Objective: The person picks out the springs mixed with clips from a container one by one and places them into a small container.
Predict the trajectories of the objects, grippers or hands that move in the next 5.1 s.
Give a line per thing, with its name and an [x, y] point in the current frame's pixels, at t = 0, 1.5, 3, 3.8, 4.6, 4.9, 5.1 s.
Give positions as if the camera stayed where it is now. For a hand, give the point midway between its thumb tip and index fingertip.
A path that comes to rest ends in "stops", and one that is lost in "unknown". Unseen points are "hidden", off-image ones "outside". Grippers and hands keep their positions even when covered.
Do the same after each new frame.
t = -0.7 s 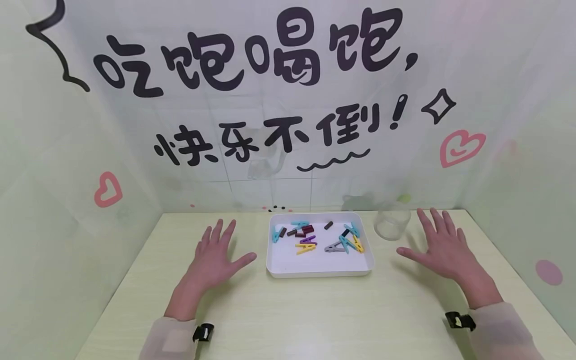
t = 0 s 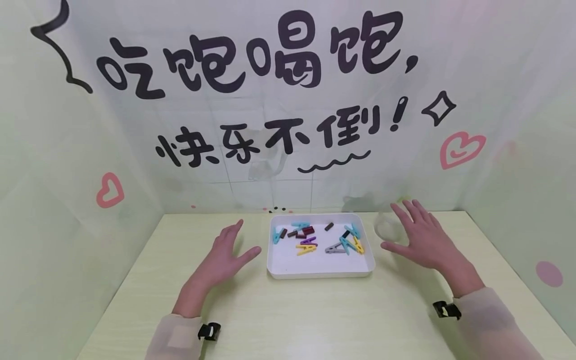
dark brown spring: [346, 234] [346, 234] [345, 234] [343, 230] [351, 218] [358, 213] [365, 209]
left hand: [243, 233] [260, 238] [262, 243] stops
right hand: [379, 225] [343, 224] [337, 236] [335, 233] [342, 221] [350, 216] [358, 213]

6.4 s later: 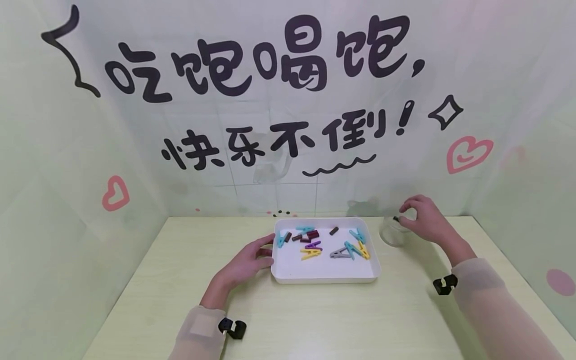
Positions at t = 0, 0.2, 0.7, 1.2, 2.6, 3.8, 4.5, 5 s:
dark brown spring: [397, 219] [382, 234] stops
brown spring: [334, 231] [334, 231] [334, 231] [334, 231] [334, 230] [346, 220] [365, 210] [384, 207]
right hand: [392, 215] [388, 209] [371, 206] [355, 211] [325, 233] [337, 224] [357, 213] [376, 211]

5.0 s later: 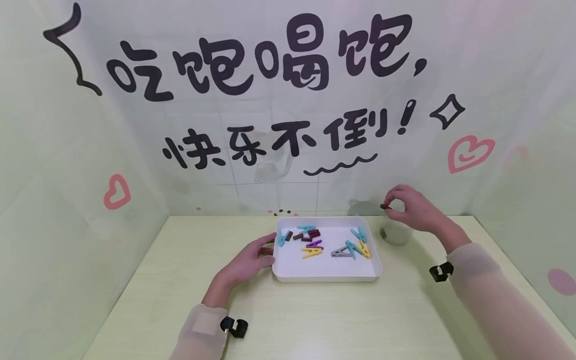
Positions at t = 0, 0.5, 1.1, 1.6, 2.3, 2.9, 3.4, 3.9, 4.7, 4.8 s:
brown spring: [385, 206] [397, 210] [390, 229] [390, 229] hidden hidden hidden hidden hidden hidden
right hand: [377, 210] [388, 213] [385, 206] [374, 206] [342, 213] [318, 227] [307, 234] [305, 238] [311, 234] [313, 233]

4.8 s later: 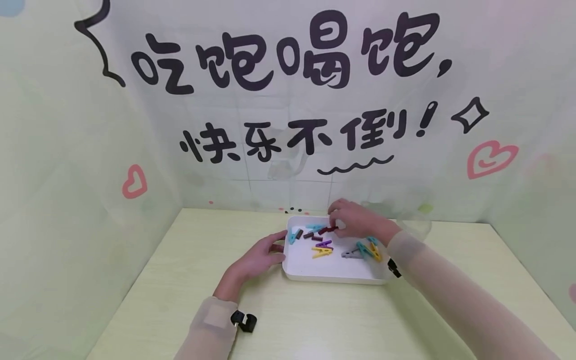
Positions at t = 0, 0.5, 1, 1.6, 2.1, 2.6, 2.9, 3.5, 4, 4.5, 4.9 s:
dark red spring: [333, 228] [345, 217] [364, 212] [393, 211] [410, 215] [404, 242] [404, 242] hidden hidden hidden hidden
right hand: [324, 232] [337, 222] [356, 215] [387, 215] [404, 219] [402, 209] [395, 208] [373, 207] [348, 213] [327, 221] [317, 231]

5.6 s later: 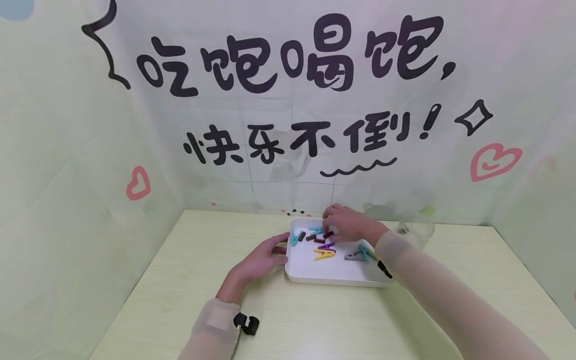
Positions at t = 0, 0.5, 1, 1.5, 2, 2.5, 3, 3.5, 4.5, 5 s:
dark red spring: [328, 234] [331, 232] [341, 224] [358, 218] [385, 217] [408, 217] [416, 228] hidden hidden hidden
right hand: [319, 238] [322, 237] [332, 228] [349, 221] [376, 221] [400, 222] [412, 223] [395, 215] [331, 221] [314, 232]

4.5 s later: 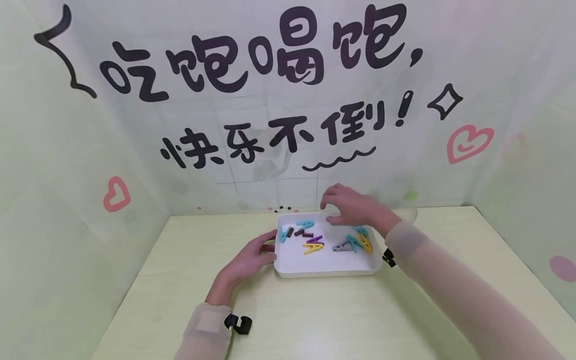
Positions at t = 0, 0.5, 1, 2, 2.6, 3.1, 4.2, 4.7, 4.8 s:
brown spring: [308, 235] [308, 235] [308, 234] [319, 224] [339, 214] [371, 208] hidden hidden hidden
right hand: [316, 216] [300, 228] [298, 237] [311, 228] [333, 218] [363, 212] [376, 203] [349, 203] [342, 204]

